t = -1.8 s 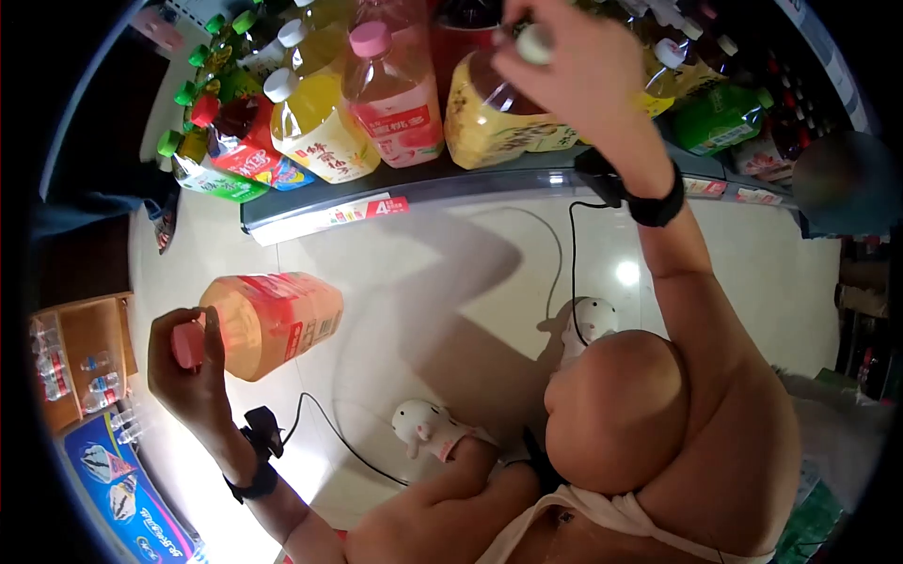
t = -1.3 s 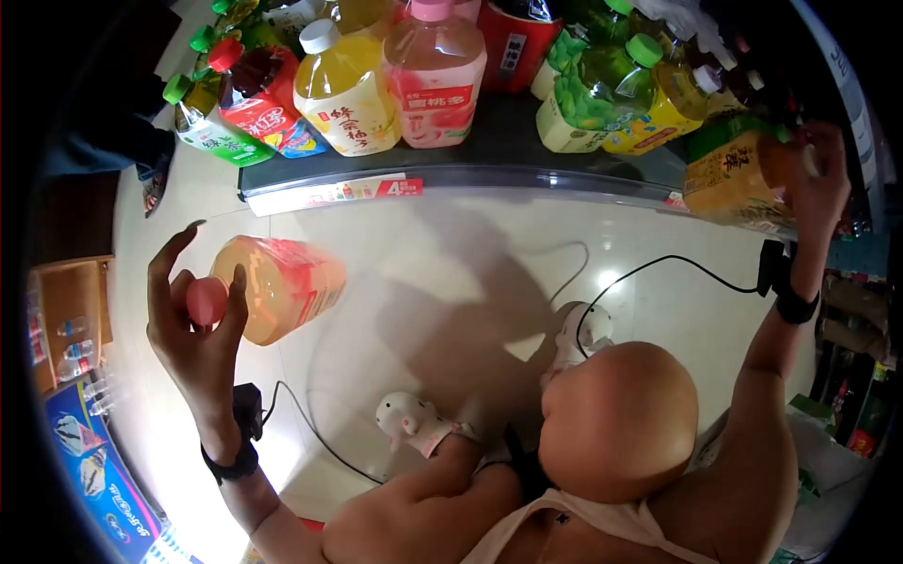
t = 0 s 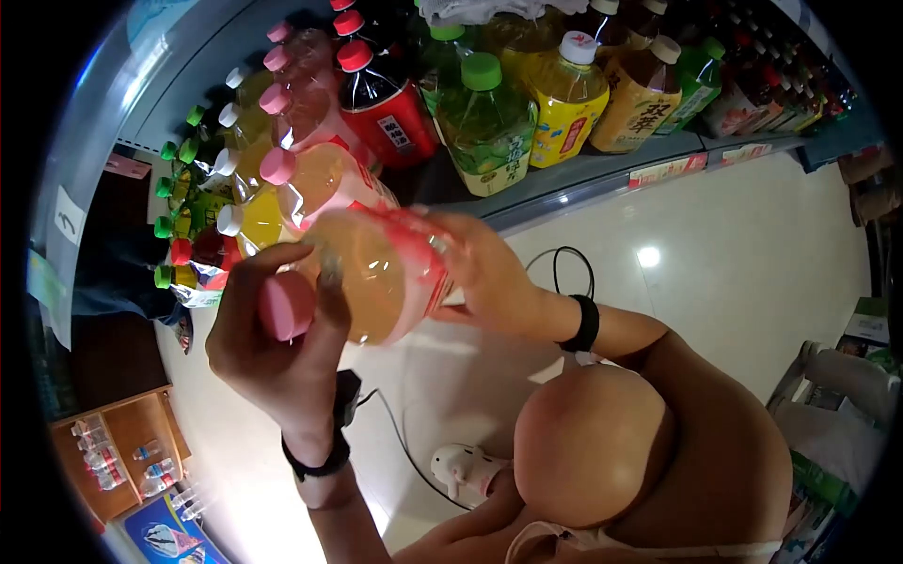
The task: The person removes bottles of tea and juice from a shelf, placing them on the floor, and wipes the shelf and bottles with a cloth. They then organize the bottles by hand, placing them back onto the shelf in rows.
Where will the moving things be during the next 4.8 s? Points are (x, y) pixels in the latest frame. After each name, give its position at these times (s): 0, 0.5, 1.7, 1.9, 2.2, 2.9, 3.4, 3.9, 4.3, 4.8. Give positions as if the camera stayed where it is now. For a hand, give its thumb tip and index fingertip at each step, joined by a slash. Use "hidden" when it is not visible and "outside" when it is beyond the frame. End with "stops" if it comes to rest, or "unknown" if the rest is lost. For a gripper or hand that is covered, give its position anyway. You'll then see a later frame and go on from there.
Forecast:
pink peach drink bottle: (370, 275) (406, 203) (419, 150) (410, 144) (410, 144) (410, 144) (416, 193) (422, 205) (388, 158) (374, 160)
iced tea bottle with red label: (214, 257) (214, 257) (214, 257) (214, 257) (237, 266) (222, 281) (225, 281) (225, 277) (225, 279) (231, 288)
left hand: (328, 272)/(294, 246) (406, 184)/(377, 175) (275, 300)/(228, 269) (198, 293)/(166, 287) (197, 236)/(173, 230) (204, 265)/(201, 256) (202, 271)/(201, 260) (201, 268)/(197, 256) (202, 267)/(194, 254) (205, 281)/(200, 266)
right hand: (427, 306)/(411, 234) (451, 234)/(455, 163) (440, 243)/(413, 219) (425, 238)/(398, 213) (429, 242)/(405, 215) (430, 226)/(403, 192) (396, 219)/(379, 199) (396, 254)/(381, 253) (376, 136)/(338, 91) (366, 145)/(345, 84)

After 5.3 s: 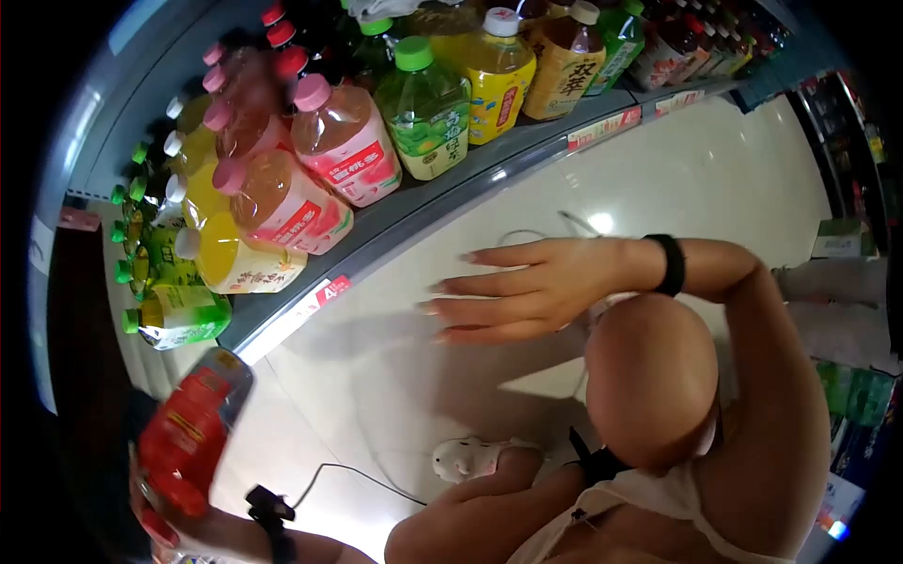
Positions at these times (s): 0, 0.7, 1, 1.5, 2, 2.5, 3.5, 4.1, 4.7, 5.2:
iced tea bottle with red label: (190, 430) (678, 134) (679, 100) (659, 81) (651, 61) (644, 56) (644, 56) hidden hidden hidden
left hand: (154, 480)/(136, 460) (726, 163)/(737, 146) (712, 146)/(719, 118) (657, 58)/(671, 22) (639, 12)/(629, 2) (642, 26)/(631, 20) (387, 302)/(352, 269) (161, 376)/(146, 374) (153, 312)/(162, 292) (133, 345)/(136, 319)
right hand: (492, 297)/(446, 298) (674, 150)/(665, 113) (677, 118)/(694, 92) (672, 93)/(674, 55) (667, 83)/(675, 51) (680, 69)/(695, 45) (651, 23)/(652, 11) (615, 140)/(590, 106) (316, 382)/(306, 376) (345, 413)/(337, 415)

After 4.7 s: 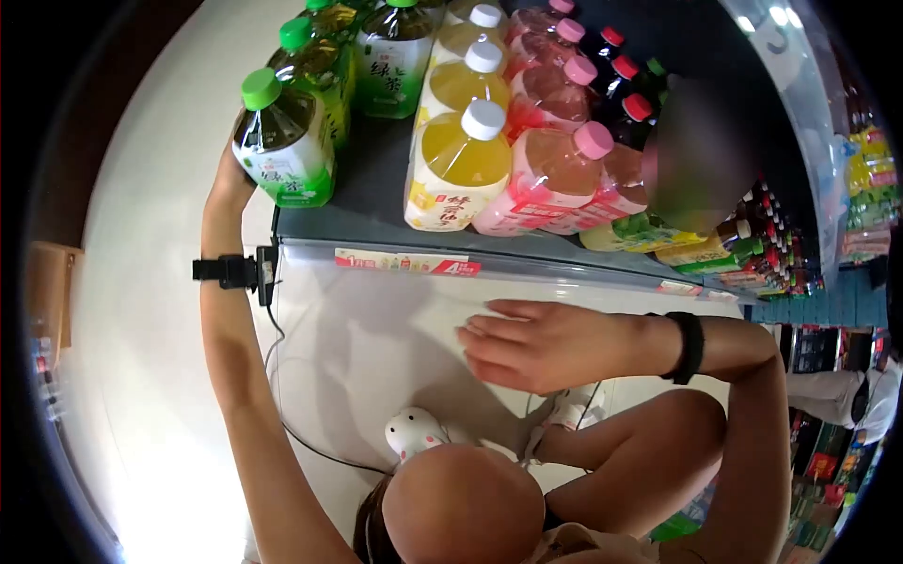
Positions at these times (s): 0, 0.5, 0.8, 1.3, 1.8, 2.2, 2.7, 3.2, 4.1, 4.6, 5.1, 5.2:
green tea bottle with white and green label: (285, 144) (285, 144) (312, 143) (381, 136) (387, 108) (389, 88) stops
left hand: (242, 114)/(266, 106) (214, 118)/(234, 97) (306, 101)/(280, 74) (401, 71)/(382, 40) (415, 37)/(396, 9) (440, 126)/(431, 86) (399, 154)/(397, 137) (411, 162)/(406, 140) (442, 220)/(401, 160) (435, 218)/(410, 168) (435, 219)/(408, 180) (428, 219)/(406, 180)
right hand: (503, 362)/(497, 351) (452, 400)/(442, 397) (479, 394)/(475, 387) (505, 379)/(501, 371) (495, 376)/(497, 370) (507, 359)/(507, 352) (629, 230)/(634, 214) (551, 255)/(538, 234) (521, 270)/(498, 228) (521, 273)/(499, 247) (526, 265)/(511, 254) (529, 267)/(515, 256)

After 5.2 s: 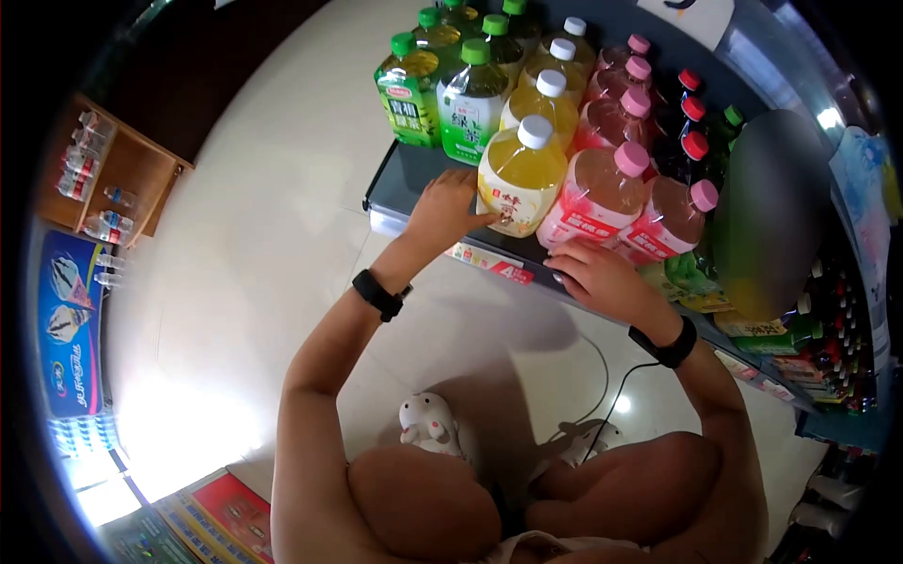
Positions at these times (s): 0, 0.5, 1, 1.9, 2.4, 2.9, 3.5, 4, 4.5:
left hand: (491, 216)/(480, 179) (366, 103)/(364, 93) (365, 82)/(386, 86) (364, 101)/(371, 93) (334, 123)/(337, 120) (305, 204)/(308, 203) (287, 191)/(293, 201) (306, 196)/(304, 202) (430, 412)/(429, 393)
right hand: (567, 279)/(556, 265) (569, 287)/(561, 272) (570, 290)/(560, 275) (575, 337)/(581, 330) (710, 483)/(712, 484) (700, 480)/(702, 482) (615, 389)/(606, 392) (671, 466)/(677, 448) (635, 532)/(655, 534)

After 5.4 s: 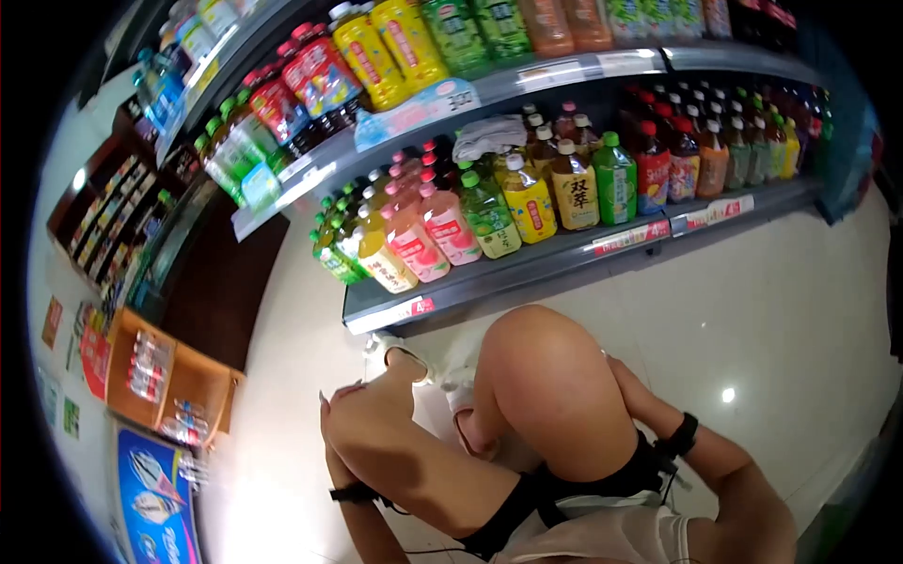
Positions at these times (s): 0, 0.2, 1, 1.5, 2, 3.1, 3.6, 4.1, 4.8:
left hand: (327, 399)/(361, 389) (336, 398)/(368, 387) (386, 401)/(372, 380) (544, 371)/(561, 376) (550, 372)/(563, 386) (322, 400)/(323, 371) (226, 490)/(183, 446) (250, 462)/(213, 425) (332, 223)/(320, 214)
right hand: (601, 356)/(578, 361) (600, 368)/(579, 355) (560, 378)/(592, 315) (560, 352)/(585, 298) (570, 344)/(590, 296) (520, 292)/(492, 278) (706, 288)/(707, 308) (546, 324)/(541, 315) (549, 321)/(544, 296)

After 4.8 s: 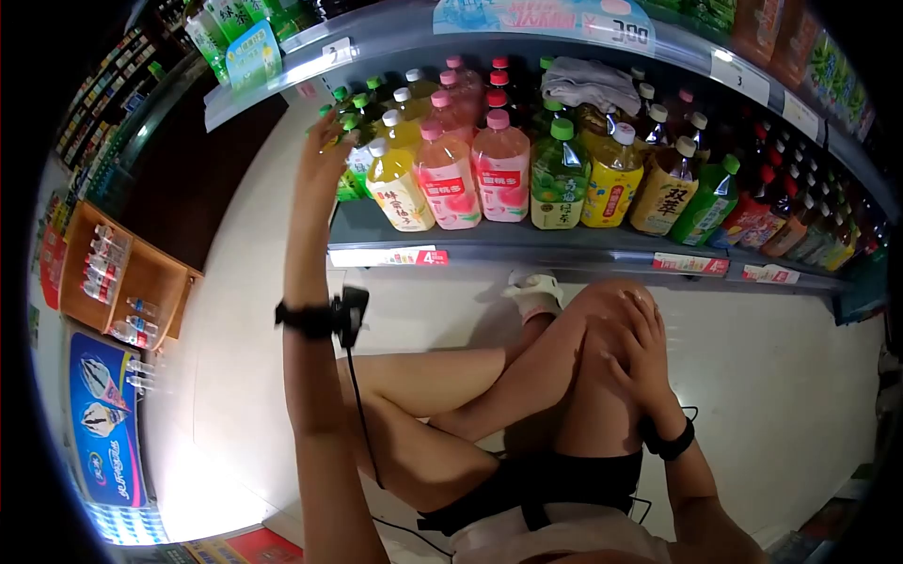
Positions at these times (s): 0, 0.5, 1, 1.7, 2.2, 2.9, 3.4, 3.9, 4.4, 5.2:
left hand: (351, 132)/(333, 113) (405, 174)/(372, 160) (404, 175)/(371, 160) (408, 179)/(370, 160) (409, 177)/(370, 160) (410, 178)/(369, 160) (410, 179)/(369, 163) (407, 177)/(368, 161) (403, 187)/(365, 168) (403, 184)/(368, 168)
right hand: (609, 354)/(614, 322) (607, 344)/(607, 319) (601, 331)/(594, 308) (474, 124)/(501, 115) (473, 130)/(494, 118) (489, 137)/(496, 114) (725, 88)/(702, 80) (725, 188)/(710, 170) (647, 168)/(637, 192) (655, 413)/(666, 363)

